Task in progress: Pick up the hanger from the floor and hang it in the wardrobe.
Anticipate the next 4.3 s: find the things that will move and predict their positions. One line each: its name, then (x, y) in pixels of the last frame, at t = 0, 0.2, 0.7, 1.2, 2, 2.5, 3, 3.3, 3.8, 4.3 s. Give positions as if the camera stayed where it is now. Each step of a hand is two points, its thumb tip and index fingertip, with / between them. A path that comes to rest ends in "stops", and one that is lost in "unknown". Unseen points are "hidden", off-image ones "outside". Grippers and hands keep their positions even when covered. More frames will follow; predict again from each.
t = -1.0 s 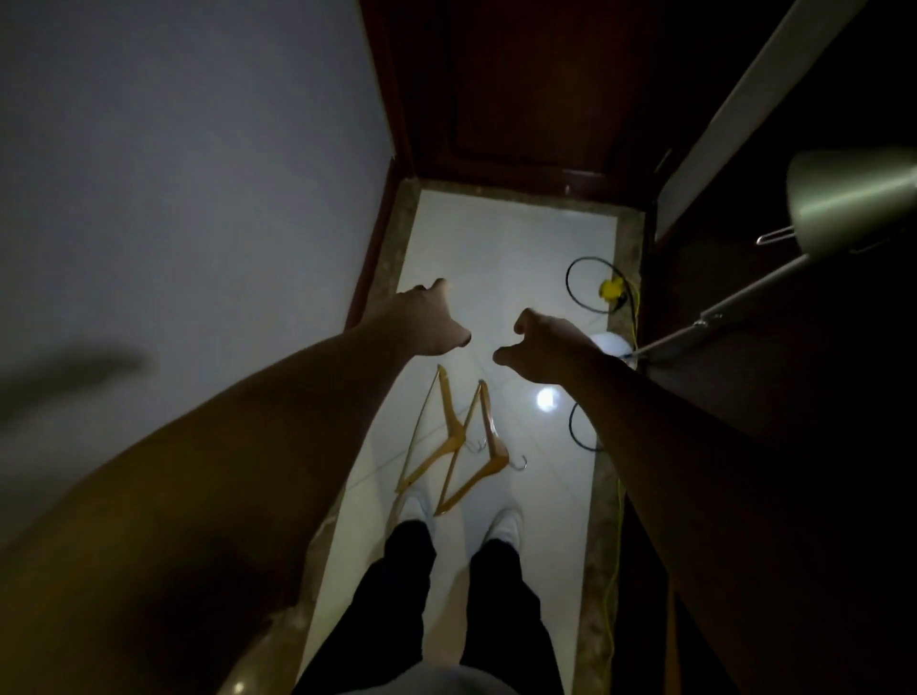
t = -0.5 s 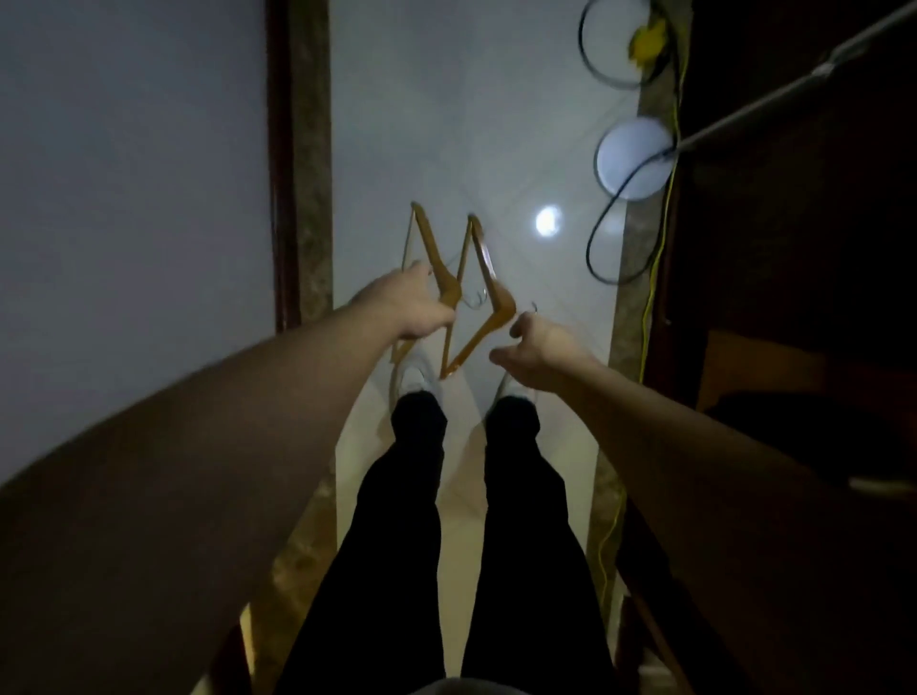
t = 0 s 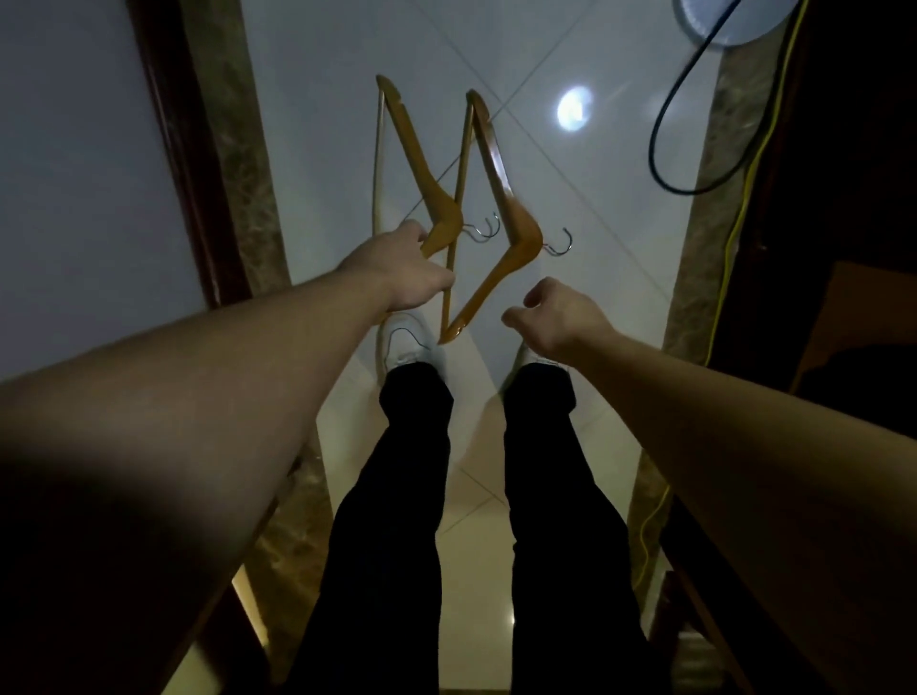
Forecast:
wooden hanger with metal hook: (438, 212) (438, 212) (446, 214) (452, 215) (465, 170) (502, 22) hidden hidden hidden hidden
wooden hanger with metal hook: (520, 234) (520, 234) (520, 234) (513, 227) (492, 177) (567, 15) hidden hidden hidden hidden
left hand: (454, 274)/(425, 227) (458, 262)/(434, 233) (455, 247)/(434, 222) (462, 251)/(441, 224) (496, 222)/(480, 190) (577, 121)/(528, 81) unknown
right hand: (498, 304)/(525, 304) (507, 296)/(522, 309) (512, 265)/(518, 281) (496, 248)/(506, 251) (478, 225)/(478, 201) (491, 169)/(537, 98) unknown

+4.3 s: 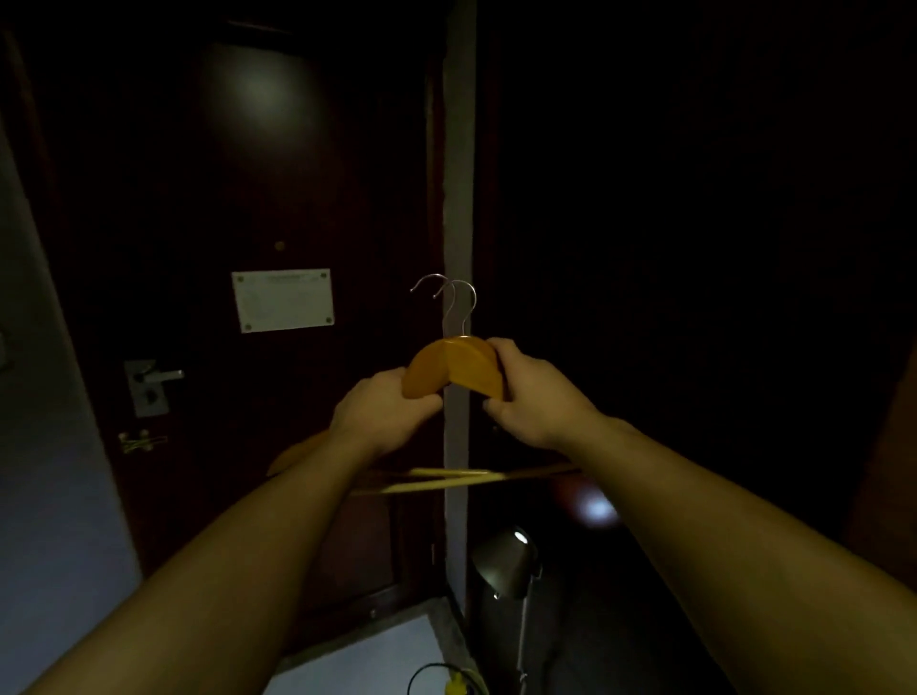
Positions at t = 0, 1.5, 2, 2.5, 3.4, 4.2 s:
wooden hanger with metal hook: (458, 365) hidden outside outside outside outside
wooden hanger with metal hook: (447, 350) outside outside outside outside outside
left hand: (437, 398)/(421, 406) outside outside outside outside outside

